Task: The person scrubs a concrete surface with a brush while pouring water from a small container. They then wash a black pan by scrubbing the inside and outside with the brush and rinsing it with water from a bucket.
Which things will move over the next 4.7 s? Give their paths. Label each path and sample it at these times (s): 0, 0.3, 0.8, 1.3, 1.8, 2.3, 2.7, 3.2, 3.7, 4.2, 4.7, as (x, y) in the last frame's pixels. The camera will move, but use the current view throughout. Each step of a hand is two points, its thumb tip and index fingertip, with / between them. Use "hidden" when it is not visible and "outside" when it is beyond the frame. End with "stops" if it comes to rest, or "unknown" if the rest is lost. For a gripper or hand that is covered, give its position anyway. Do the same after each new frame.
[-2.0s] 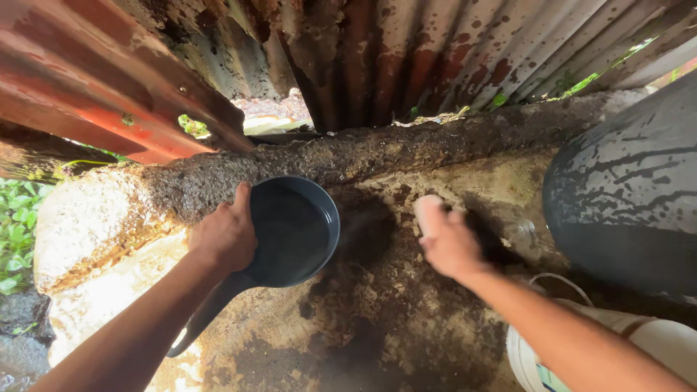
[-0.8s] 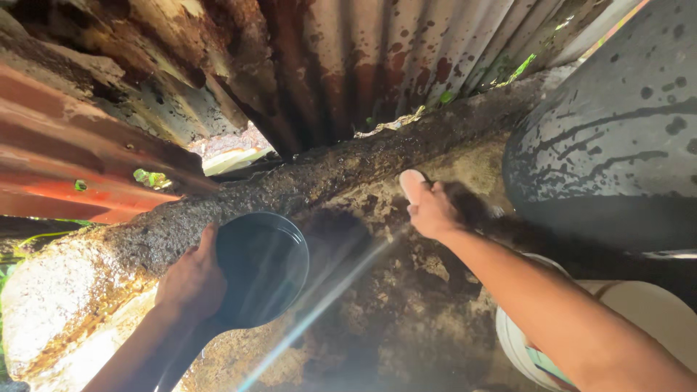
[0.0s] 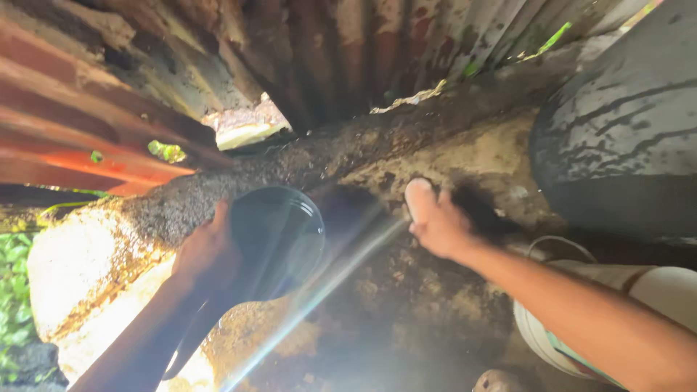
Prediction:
pale pink scrub brush: (424, 204) (318, 351) (468, 194) (357, 268) (362, 293) (435, 185) (333, 322) (393, 215) (405, 195) (316, 339) (426, 191)
right hand: (412, 228)/(427, 186) (350, 363)/(303, 336) (453, 218)/(475, 180) (373, 281)/(361, 277) (378, 329)/(369, 281) (430, 208)/(440, 179) (352, 348)/(332, 308) (394, 241)/(397, 220) (408, 218)/(417, 198) (333, 365)/(315, 328) (420, 214)/(427, 188)

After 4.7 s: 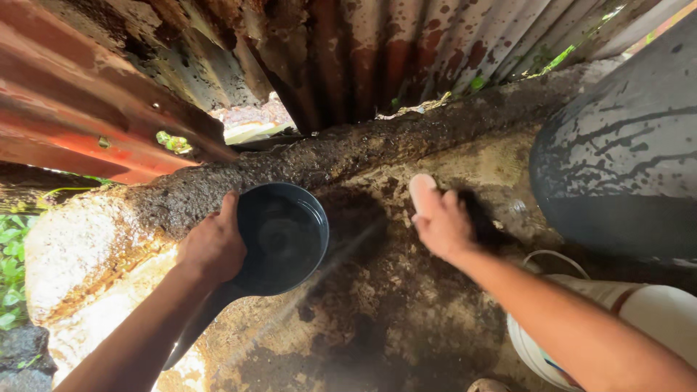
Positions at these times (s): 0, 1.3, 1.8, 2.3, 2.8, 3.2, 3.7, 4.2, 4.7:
pale pink scrub brush: (427, 198) (415, 206) (362, 254) (307, 335) (435, 236) (308, 320) (362, 266) (397, 225) (374, 234)
left hand: (231, 235)/(232, 193) (235, 236)/(233, 193) (236, 239)/(234, 194) (234, 235)/(235, 193) (232, 233)/(232, 192) (234, 239)/(232, 192) (234, 234)/(231, 191) (234, 234)/(231, 193) (236, 203)/(224, 197)
right hand: (420, 220)/(428, 195) (414, 230)/(415, 198) (380, 281)/(374, 261) (305, 372)/(309, 310) (419, 262)/(434, 224) (326, 341)/(318, 298) (362, 298)/(369, 267) (393, 251)/(402, 223) (376, 255)/(379, 222)

